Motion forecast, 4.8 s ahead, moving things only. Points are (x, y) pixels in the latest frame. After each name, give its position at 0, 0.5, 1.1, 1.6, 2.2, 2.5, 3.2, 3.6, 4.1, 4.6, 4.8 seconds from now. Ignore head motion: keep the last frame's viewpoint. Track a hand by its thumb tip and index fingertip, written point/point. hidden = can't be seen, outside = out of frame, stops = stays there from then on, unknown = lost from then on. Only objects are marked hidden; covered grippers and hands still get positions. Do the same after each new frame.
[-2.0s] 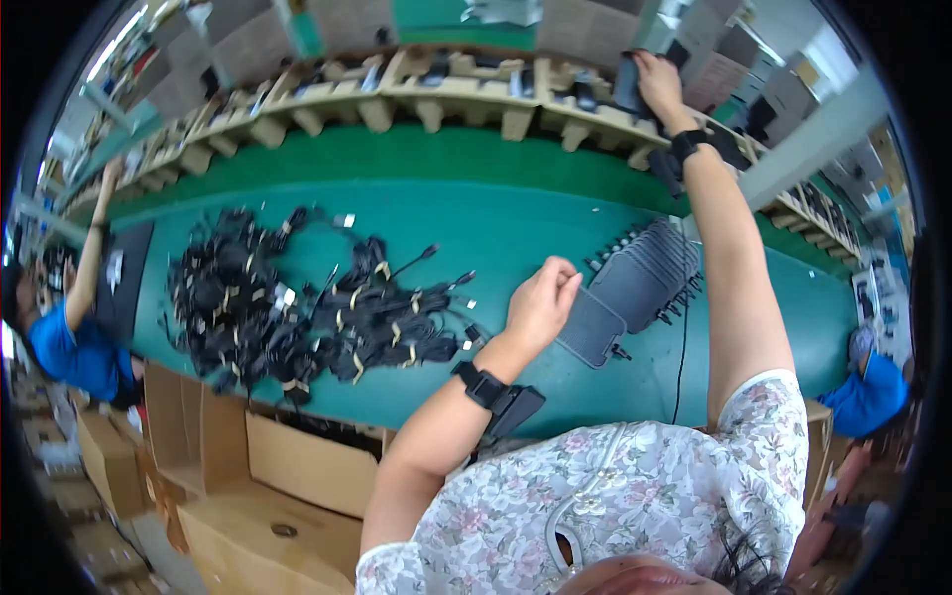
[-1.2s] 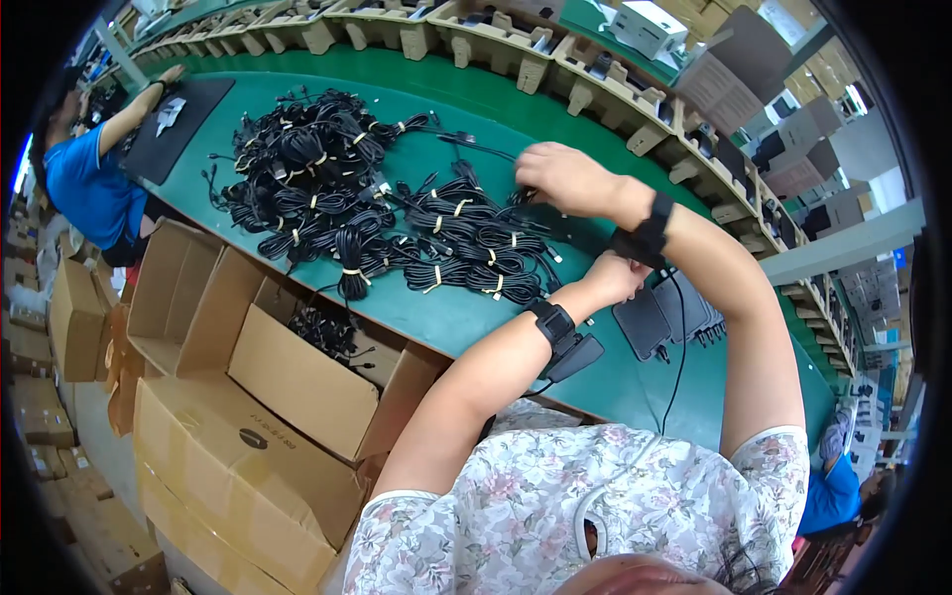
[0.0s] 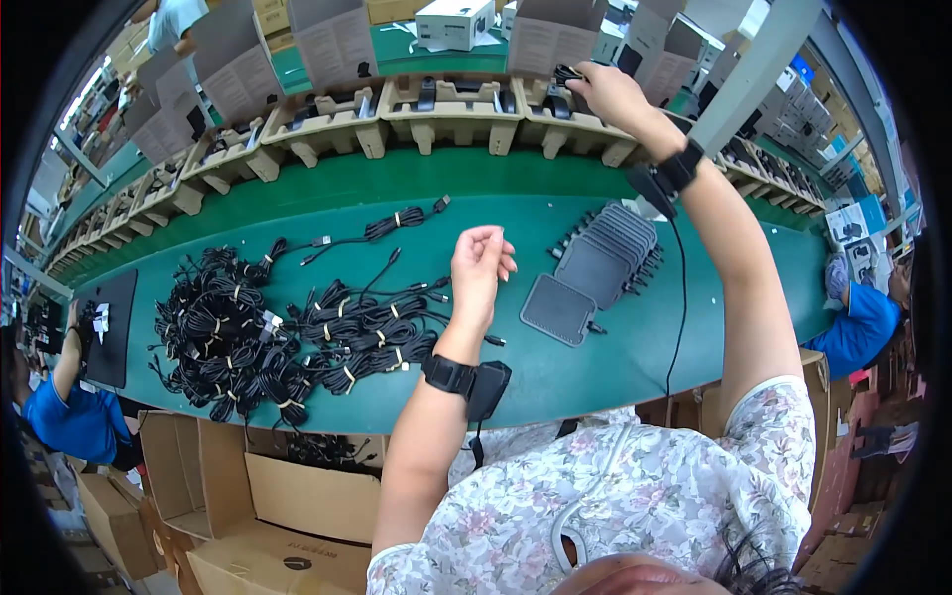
dark gray rectangular pad: (558, 309) (558, 309) (558, 309) (560, 307) (545, 218) (529, 64) (520, 82) (514, 94) stops
coiled black USB cable: (396, 222) (396, 222) (396, 222) (396, 222) (396, 222) (396, 222) (396, 222) (409, 197) (510, 218) (492, 163) (496, 64)
left hand: (498, 233)/(499, 231) (497, 239)/(499, 239) (501, 246)/(500, 246) (556, 323)/(547, 278) (510, 239)/(510, 246) (523, 258)/(512, 253) (526, 263)/(515, 253) (510, 254)/(498, 242) (516, 226)/(546, 240) (498, 224)/(512, 239) (505, 234)/(513, 242)
right hand: (567, 84)/(576, 78) (536, 88)/(539, 91) (538, 95)/(536, 89) (550, 114)/(550, 108) (557, 225)/(562, 202) (540, 52)/(538, 51) (469, 91)/(467, 72) (424, 206)/(417, 192) (511, 219)/(503, 199) (527, 166)/(519, 146) (505, 69)/(510, 65)

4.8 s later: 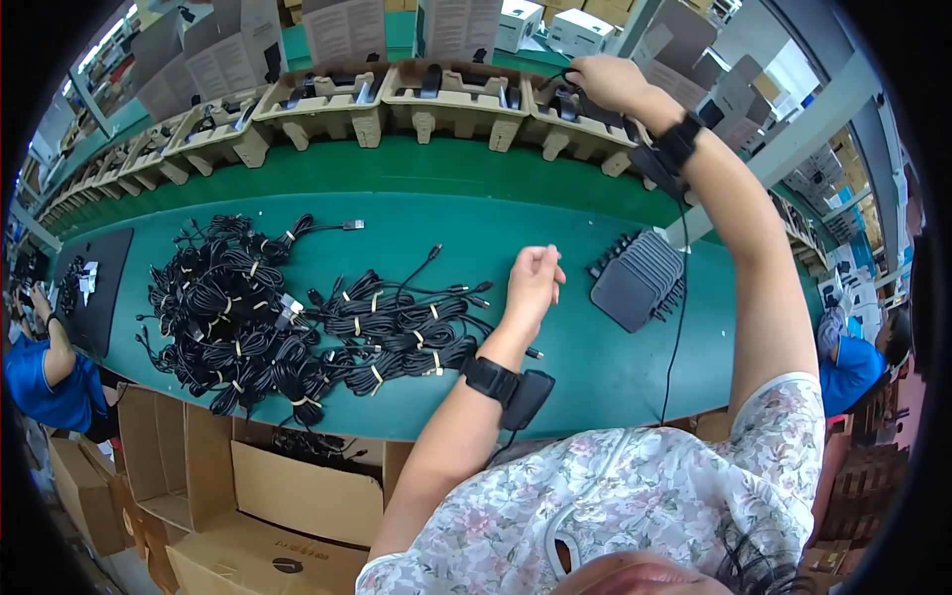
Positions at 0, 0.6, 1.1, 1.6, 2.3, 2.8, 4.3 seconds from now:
dark gray rectangular pad: (623, 296) (623, 296) (623, 296) (623, 296) (582, 263) (526, 69) (551, 93)
left hand: (550, 247)/(554, 256) (551, 258)/(554, 262) (544, 261)/(546, 264) (548, 254)/(548, 257) (558, 287)/(550, 269) (511, 266)/(496, 247) (488, 240)/(490, 217)
right hand: (572, 80)/(576, 76) (538, 89)/(544, 96) (537, 96)/(540, 91) (584, 161)/(593, 145) (594, 256)/(591, 234) (542, 45)/(541, 38) (490, 219)/(485, 214)

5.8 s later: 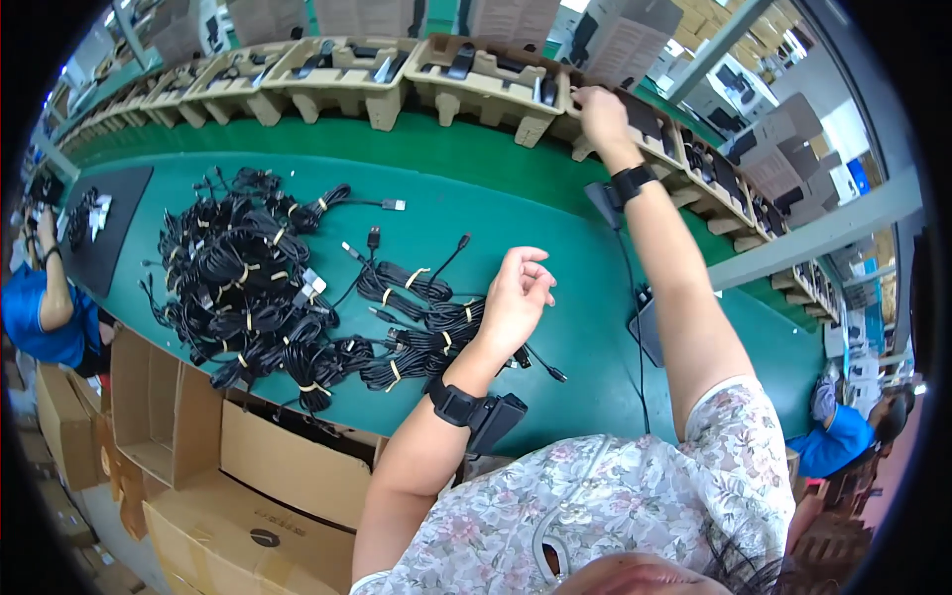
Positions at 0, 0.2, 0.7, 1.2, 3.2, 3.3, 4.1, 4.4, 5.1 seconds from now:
small stack of dark pads: hidden hidden hidden hidden (721, 500) (720, 499) (752, 483) (731, 460) (788, 460)
left hand: (548, 276)/(544, 256) (545, 275)/(544, 257) (544, 280)/(548, 267) (583, 404)/(608, 386) (706, 413)/(731, 398) (706, 413)/(731, 399) (704, 412)/(730, 400) (705, 409)/(730, 395) (702, 405)/(728, 389)
right hand: (576, 98)/(581, 93) (580, 91)/(584, 91) (619, 271)/(624, 247) (712, 447)/(721, 436) (720, 502)/(723, 500) (720, 502)/(722, 500) (740, 495)/(745, 494) (719, 471)/(733, 469) (777, 465)/(790, 470)

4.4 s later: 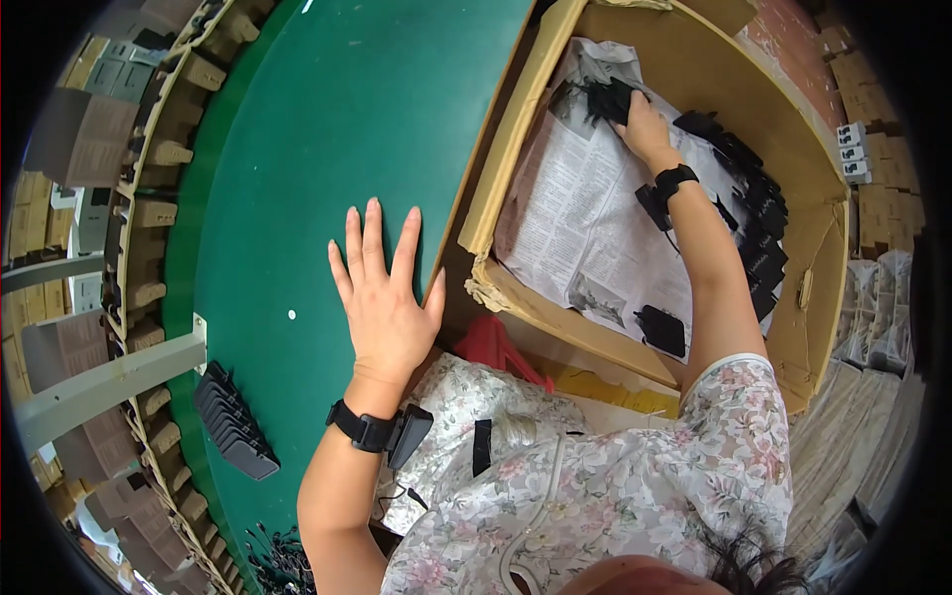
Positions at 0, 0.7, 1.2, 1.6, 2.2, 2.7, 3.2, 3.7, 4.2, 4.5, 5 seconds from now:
small stack of dark pads: (611, 101) (651, 61) (236, 363) (249, 376) (256, 386) stops
thick stack of black pads: (763, 260) (763, 260) (763, 260) (763, 260) (763, 260) (722, 277) (727, 278) (685, 232) (212, 331) (226, 298) (241, 329)
left hand: (435, 273)/(416, 213) (431, 268)/(402, 216) (328, 404)/(247, 402) (326, 381)/(269, 371) (338, 393)/(300, 373) (339, 405)/(310, 387) (326, 410)/(306, 393) (328, 405)/(308, 387) (323, 412)/(293, 402) (329, 422)/(296, 412) (297, 487)/(271, 489)
right hand: (625, 119)/(633, 94) (653, 74)/(684, 40) (268, 348)/(260, 294) (283, 350)/(252, 314) (768, 206)/(771, 185) (725, 304)/(738, 270) (725, 298)/(738, 263) (678, 258)/(697, 200) (232, 300)/(181, 237) (249, 277)/(212, 246) (232, 266)/(218, 210)

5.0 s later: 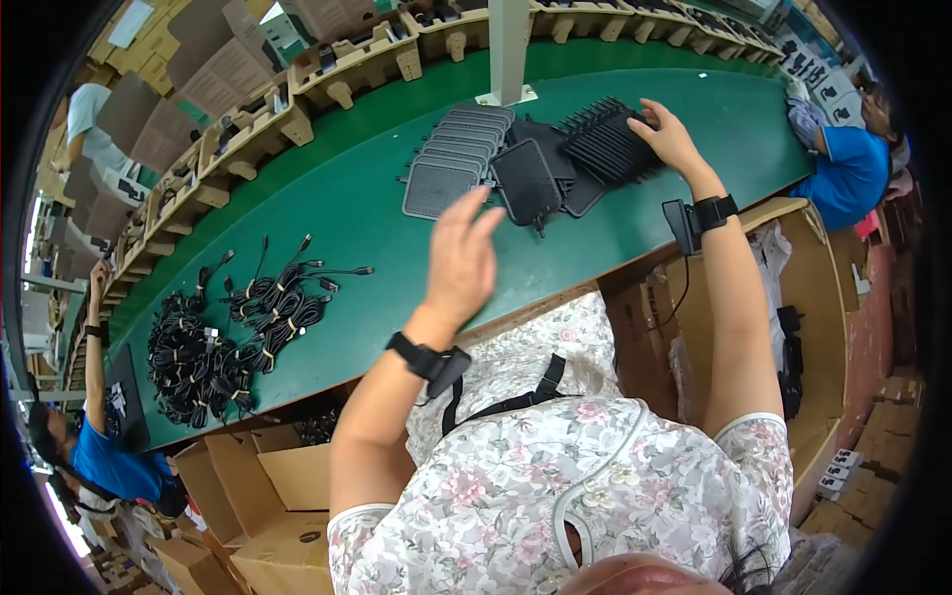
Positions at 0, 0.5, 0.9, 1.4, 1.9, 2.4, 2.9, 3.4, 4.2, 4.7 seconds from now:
thick stack of black pads: (610, 143) (585, 147) stops
dark gray rectangular pad: (527, 181) (527, 181) (504, 163) (444, 174) (403, 8) (409, 22) stops
coiled black USB cable: hidden hidden (279, 296) (279, 296) (279, 296) (279, 296) (281, 299) (293, 268) (295, 191) (335, 162)
left hand: (483, 241)/(498, 210) (427, 204)/(426, 178) (446, 204)/(443, 182) (420, 187)/(438, 172) (364, 199)/(361, 188) (378, 190)/(370, 181) (384, 187)/(390, 184) (411, 208)/(407, 201) (411, 246)/(413, 237) (330, 202)/(306, 181)
right hand: (629, 123)/(638, 100) (597, 153)/(606, 145) (514, 183)/(522, 169) (465, 154)/(470, 133) (412, 9)/(423, 9) (409, 25)/(428, 16) (287, 297)/(280, 291) (305, 272)/(298, 253) (318, 204)/(287, 179) (347, 163)/(327, 156)

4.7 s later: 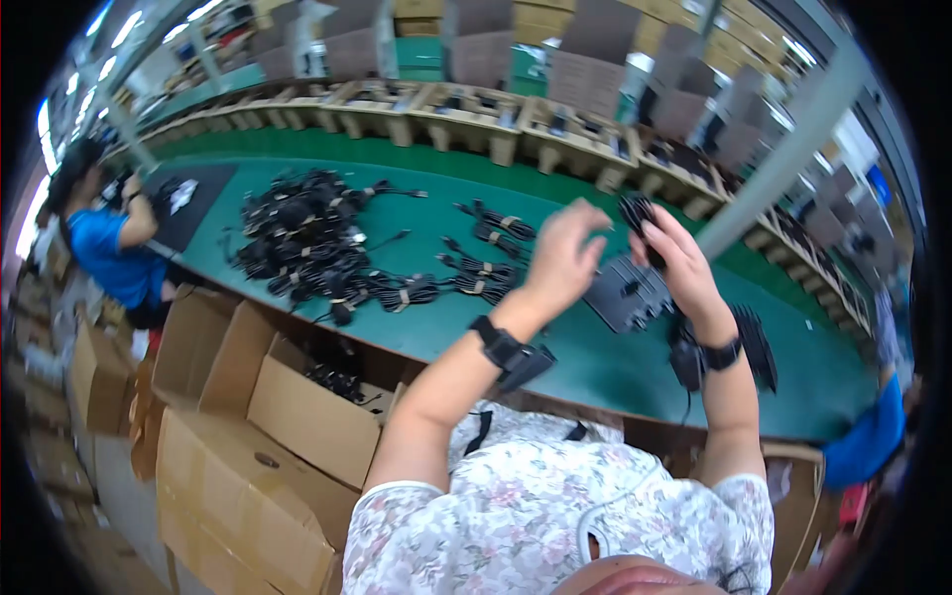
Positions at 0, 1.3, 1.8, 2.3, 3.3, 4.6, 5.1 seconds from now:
coiled black USB cable: (643, 226) (618, 257) (599, 296) (677, 134) hidden hidden hidden
dark gray rectangular pad: hidden hidden hidden hidden hidden (607, 220) (643, 138)
left hand: (595, 242)/(597, 214) (609, 274)/(612, 266) (598, 275)/(602, 279) (558, 254)/(552, 237) (548, 254)/(544, 234) (543, 250)/(545, 239) (545, 255)/(548, 246)
right hand: (647, 233)/(630, 215) (624, 267)/(625, 246) (604, 301)/(592, 262) (681, 139)/(684, 133) (658, 147)/(661, 145) (625, 223)/(629, 212) (655, 136)/(665, 139)

